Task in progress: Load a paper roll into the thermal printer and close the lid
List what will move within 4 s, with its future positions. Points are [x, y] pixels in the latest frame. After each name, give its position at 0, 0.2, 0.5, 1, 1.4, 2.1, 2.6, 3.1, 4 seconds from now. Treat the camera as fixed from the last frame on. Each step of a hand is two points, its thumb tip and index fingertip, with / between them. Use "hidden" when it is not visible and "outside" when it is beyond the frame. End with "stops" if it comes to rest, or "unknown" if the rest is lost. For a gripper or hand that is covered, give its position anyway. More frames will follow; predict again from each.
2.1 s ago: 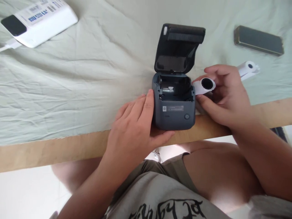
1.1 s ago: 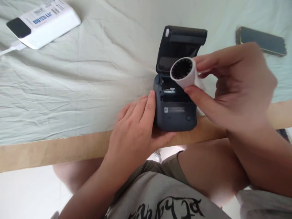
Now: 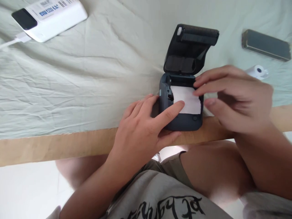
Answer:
thin paper roll with wide black core: [185, 96] [186, 96] [186, 97] [188, 110] [188, 110] [188, 110] [188, 110] [188, 110] [186, 91]
left hand: [174, 127]/[180, 104] [174, 127]/[181, 109] [173, 126]/[179, 112] [173, 127]/[175, 95] [176, 127]/[171, 88] [176, 128]/[161, 86] [172, 125]/[162, 87] [175, 124]/[167, 92] [176, 125]/[164, 92]
right hand: [199, 98]/[190, 98] [202, 84]/[209, 65] [225, 75]/[224, 68] [187, 94]/[181, 74] [195, 94]/[184, 74] [194, 109]/[208, 61] [200, 99]/[195, 72] [225, 65]/[216, 67] [186, 93]/[178, 81]

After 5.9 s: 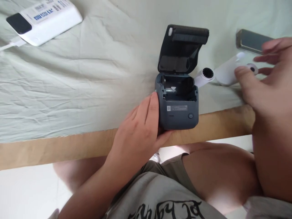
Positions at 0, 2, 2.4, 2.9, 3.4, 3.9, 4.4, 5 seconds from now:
white paper roll with narrow core: [243, 72] [202, 71] [177, 88] [181, 98] [182, 111] stops
left hand: [169, 122]/[158, 94] [172, 124]/[160, 92] [174, 126]/[160, 93] [165, 127]/[178, 108] [163, 125]/[175, 113] [163, 125]/[171, 96] [174, 126]/[167, 88] [170, 125]/[165, 82]
right hand: [217, 82]/[249, 54] [192, 83]/[190, 70] [188, 85]/[186, 90] [196, 93]/[193, 87] [208, 91]/[210, 63] [208, 101]/[188, 94] [197, 109]/[191, 90] [194, 114]/[183, 94]

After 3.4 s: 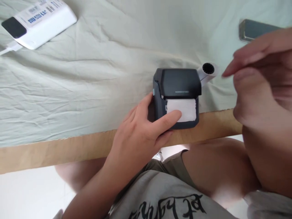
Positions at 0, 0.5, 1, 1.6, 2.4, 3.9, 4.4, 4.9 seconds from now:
white paper roll with narrow core: [181, 109] [182, 109] [182, 109] [182, 109] [182, 109] [175, 93] [211, 80] [281, 56]
left hand: [163, 125]/[175, 113] [162, 125]/[169, 95] [174, 126]/[164, 87] [170, 124]/[162, 81] [167, 125]/[155, 85] [169, 126]/[162, 87] [170, 126]/[162, 90] [169, 126]/[161, 91]
right hand: [207, 89]/[209, 58] [209, 99]/[187, 92] [197, 107]/[190, 88] [194, 113]/[183, 92] [204, 104]/[188, 99] [175, 89]/[169, 79] unknown

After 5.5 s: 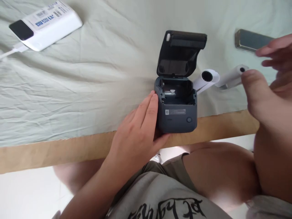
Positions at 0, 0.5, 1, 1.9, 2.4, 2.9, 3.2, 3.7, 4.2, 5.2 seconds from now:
thin paper roll with wide black core: [204, 81] [209, 79] [187, 83] [177, 98] [178, 100] [183, 114] [183, 114] [183, 114] [183, 114] [177, 94]
left hand: [168, 127]/[163, 92] [169, 128]/[161, 94] [173, 130]/[162, 93] [169, 128]/[169, 94] [165, 129]/[178, 113] [164, 128]/[174, 103] [164, 129]/[171, 102] [169, 130]/[165, 90] [172, 133]/[152, 93] [154, 97]/[144, 123]
right hand: [227, 76]/[247, 50] [199, 88]/[199, 68] [183, 91]/[182, 70] [180, 107]/[186, 110] [192, 88]/[200, 73] [178, 94]/[172, 78] [176, 97]/[169, 72] [190, 98]/[183, 70] [183, 113]/[181, 69] [179, 87]/[181, 85]

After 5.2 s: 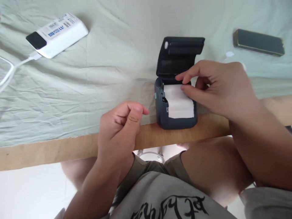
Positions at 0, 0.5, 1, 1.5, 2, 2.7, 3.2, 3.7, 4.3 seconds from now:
thin paper roll with wide black core: [177, 94] [181, 87] [229, 79] [202, 82] [205, 81] stops
white paper roll with narrow core: [234, 70] [234, 70] [234, 70] [234, 70] [229, 72] [224, 72] [245, 62] [218, 71] [176, 84]
left hand: [155, 96]/[147, 120] [138, 114]/[143, 142] [159, 109]/[151, 129] [167, 115]/[163, 91] [166, 115]/[160, 91] [166, 115]/[161, 91] [165, 114]/[161, 91] [166, 116]/[159, 89] [169, 118]/[160, 86]
right hand: [179, 87]/[180, 84] [184, 92]/[184, 78] [196, 87]/[214, 85] [192, 93]/[195, 78] [215, 82]/[220, 68] [211, 84]/[215, 67] [232, 66]/[241, 47] unknown

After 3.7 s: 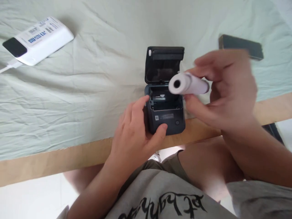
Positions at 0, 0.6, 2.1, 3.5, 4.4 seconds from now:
white paper roll with narrow core: [204, 78] [164, 93] [166, 103] [169, 115] [169, 115]
left hand: [157, 123]/[149, 97] [159, 125]/[149, 95] [156, 124]/[164, 114] [162, 133]/[149, 97] [161, 131]/[149, 98]

